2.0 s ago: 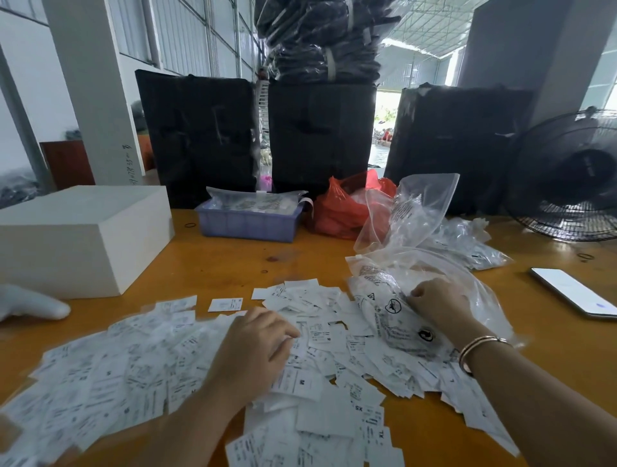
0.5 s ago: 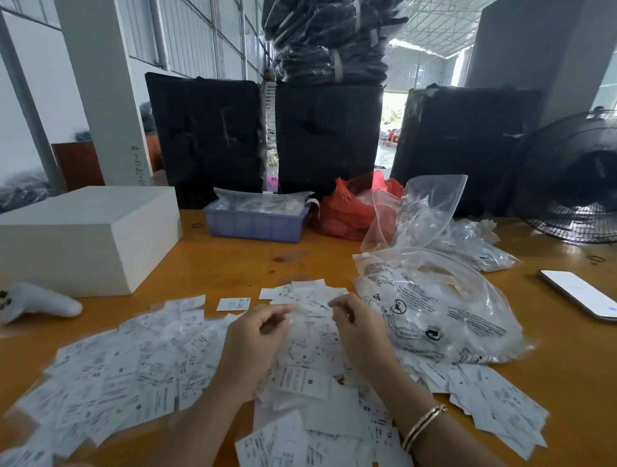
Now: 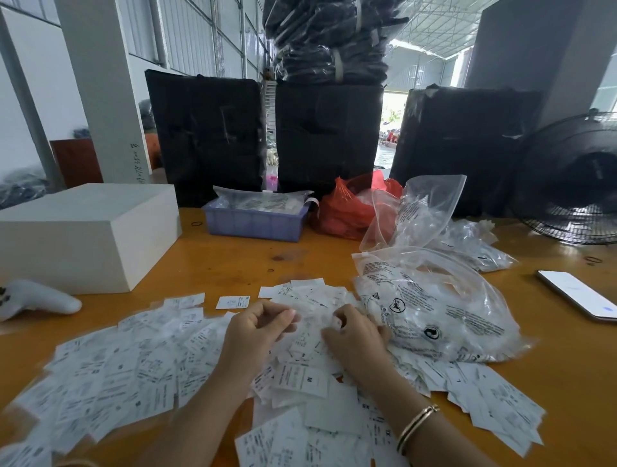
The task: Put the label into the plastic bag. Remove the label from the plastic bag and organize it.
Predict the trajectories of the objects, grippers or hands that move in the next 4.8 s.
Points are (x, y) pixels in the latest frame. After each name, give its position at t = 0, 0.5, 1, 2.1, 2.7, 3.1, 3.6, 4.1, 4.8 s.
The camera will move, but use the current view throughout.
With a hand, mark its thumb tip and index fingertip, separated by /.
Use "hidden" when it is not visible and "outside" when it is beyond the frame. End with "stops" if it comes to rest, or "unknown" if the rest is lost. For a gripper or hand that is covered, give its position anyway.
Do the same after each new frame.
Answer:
white printed label: hidden (325, 338) (329, 339) (331, 337) (321, 303) (318, 304) (320, 308) (319, 309) (314, 304)
left hand: (291, 311)/(293, 311) (296, 318)/(300, 313) (293, 313)/(294, 313) (311, 327)/(306, 325) (314, 328)/(306, 321) (316, 329)/(307, 323) (308, 319)/(305, 320) (307, 320)/(304, 314) (302, 316)/(308, 316)
right hand: (324, 322)/(326, 316) (327, 313)/(313, 304) (323, 306)/(318, 307) (335, 302)/(335, 299) (312, 313)/(316, 321) (311, 313)/(320, 327) (315, 316)/(316, 323) (314, 320)/(312, 324) (320, 305)/(314, 315)

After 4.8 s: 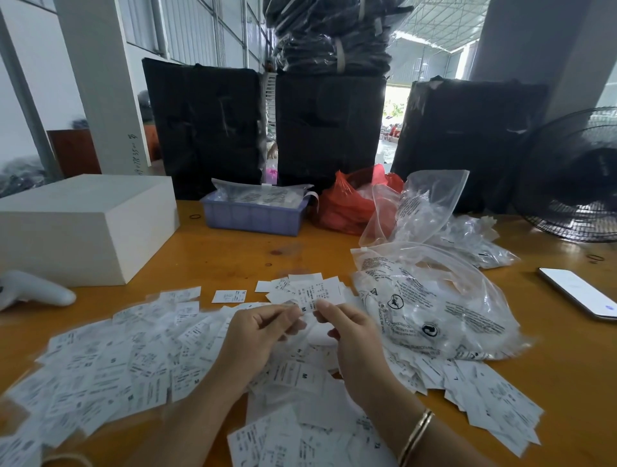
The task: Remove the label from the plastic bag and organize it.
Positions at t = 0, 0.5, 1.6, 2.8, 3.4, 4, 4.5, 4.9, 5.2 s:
small clear plastic bag: (300, 324) (298, 324) (297, 324) (301, 321) (291, 322) (242, 332) (198, 341) stops
white printed label: (310, 299) (317, 304) (320, 298) (306, 313) (292, 322) (243, 332) (198, 341) stops
left hand: (298, 311)/(304, 312) (297, 309)/(301, 308) (300, 312)/(294, 309) (303, 314)/(303, 313) (287, 303)/(287, 304) (242, 309)/(240, 292) (278, 317)/(285, 311) stops
right hand: (316, 301)/(310, 310) (309, 312)/(324, 334) (311, 302)/(310, 314) (313, 309)/(313, 297) (312, 318)/(295, 305) (401, 292)/(414, 304) (425, 286)/(426, 300) (417, 286)/(412, 274) (415, 292)/(412, 278)

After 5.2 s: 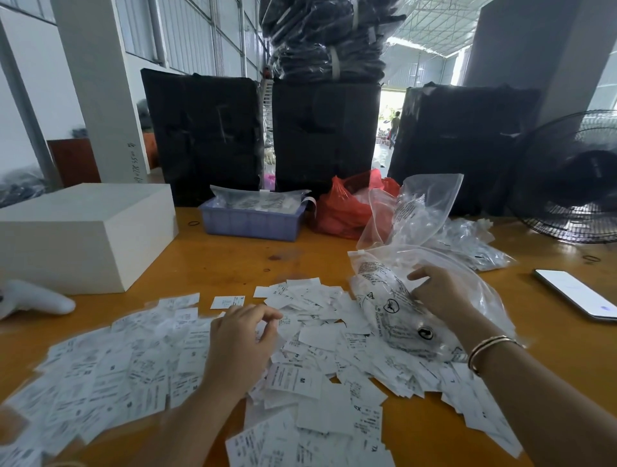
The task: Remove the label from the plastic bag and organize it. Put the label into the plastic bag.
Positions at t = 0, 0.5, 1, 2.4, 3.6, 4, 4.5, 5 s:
small clear plastic bag: hidden (378, 260) (300, 315) (296, 314) (300, 335) (298, 332) (295, 328) (297, 323)
white printed label: hidden hidden hidden hidden (330, 309) (330, 309) (323, 317) (301, 318)
left hand: (274, 319)/(283, 316) (287, 315)/(295, 314) (290, 319)/(291, 322) (284, 305)/(282, 305) (312, 333)/(304, 332) (303, 326)/(299, 324) (298, 319)/(301, 318) (298, 314)/(295, 313)
right hand: (412, 296)/(409, 281) (381, 265)/(382, 247) (314, 312)/(306, 301) (312, 316)/(305, 313) (326, 303)/(330, 307) (327, 301)/(332, 309) (318, 312)/(318, 317) (313, 311)/(308, 294)

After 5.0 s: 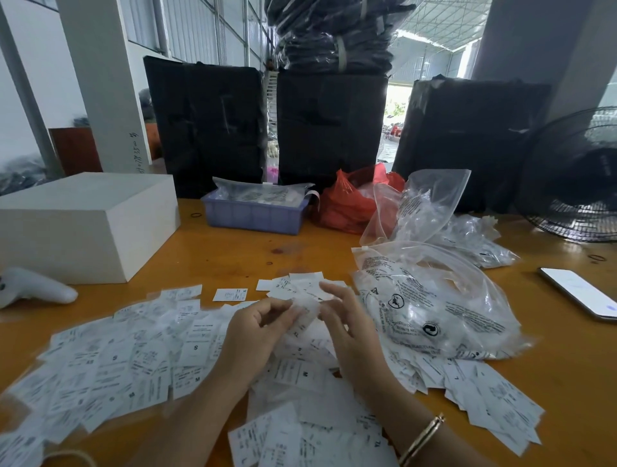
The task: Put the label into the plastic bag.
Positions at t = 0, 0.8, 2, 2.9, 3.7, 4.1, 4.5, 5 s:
white printed label: hidden hidden hidden hidden (341, 277) (335, 292) (343, 293) (326, 303)
left hand: (302, 308)/(299, 307) (260, 307)/(250, 290) (306, 320)/(309, 322) (284, 301)/(296, 297) (305, 318)/(315, 302) (308, 323)/(317, 307) (305, 318)/(317, 306) (294, 309)/(304, 305)
right hand: (317, 305)/(312, 287) (414, 277)/(411, 279) (316, 311)/(316, 313) (317, 324)/(317, 320) (339, 301)/(334, 283) (328, 307)/(343, 273) (329, 310)/(333, 309) (327, 308)/(326, 318)

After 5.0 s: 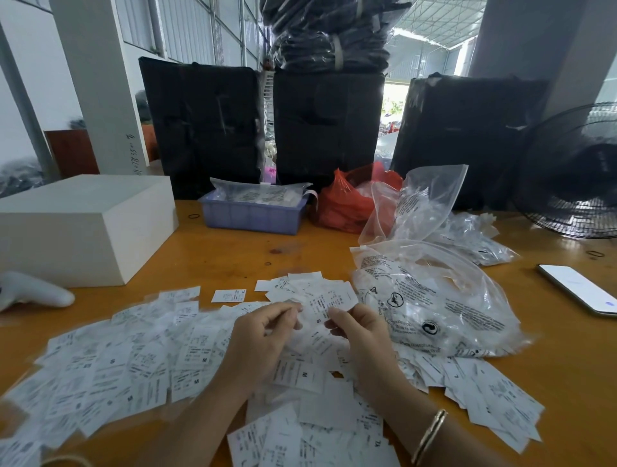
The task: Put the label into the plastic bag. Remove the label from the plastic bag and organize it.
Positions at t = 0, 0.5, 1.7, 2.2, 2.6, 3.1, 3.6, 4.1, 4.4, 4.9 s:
small clear plastic bag: (304, 322) (302, 321) (252, 327) hidden hidden hidden hidden hidden hidden hidden
white printed label: (325, 303) (322, 305) (253, 329) hidden hidden hidden hidden hidden hidden hidden
small clear plastic bag: hidden hidden hidden hidden (376, 259) (311, 310) (292, 310) (298, 311) (291, 323) (309, 320)
left hand: (293, 309)/(303, 305) (298, 312)/(303, 302) (251, 298)/(249, 282) (283, 322)/(293, 313) (294, 312)/(304, 300) (296, 317)/(300, 319) (286, 304)/(289, 298) (292, 301)/(283, 310) (295, 304)/(292, 304) (308, 323)/(308, 324)
right hand: (326, 308)/(325, 318) (321, 311)/(321, 323) (420, 258)/(406, 246) (401, 287)/(406, 294) (384, 259)/(380, 255) (326, 304)/(319, 288) (324, 320)/(331, 315) (339, 306)/(322, 298) (285, 337)/(287, 340) (314, 317)/(311, 314)

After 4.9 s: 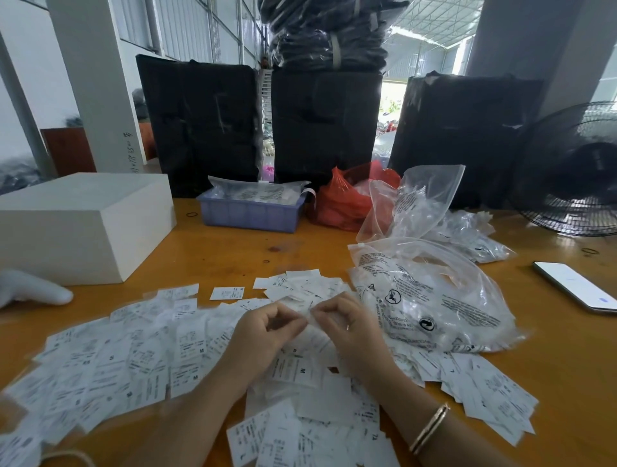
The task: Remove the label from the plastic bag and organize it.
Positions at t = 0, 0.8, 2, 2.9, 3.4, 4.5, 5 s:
small clear plastic bag: (308, 317) (297, 313) (295, 314) (297, 314) (298, 315) (294, 316) (299, 322)
white printed label: hidden (340, 297) (338, 299) (335, 298) (336, 298) (319, 314) (303, 320)
left hand: (306, 319)/(306, 320) (291, 299)/(293, 304) (291, 299)/(292, 304) (294, 304)/(294, 307) (296, 302)/(297, 308) (296, 306)/(297, 305) (304, 315)/(299, 304)
right hand: (312, 313)/(309, 311) (335, 297)/(338, 285) (336, 300)/(337, 288) (333, 301)/(336, 283) (333, 300)/(334, 286) (320, 314)/(319, 307) (312, 314)/(312, 312)

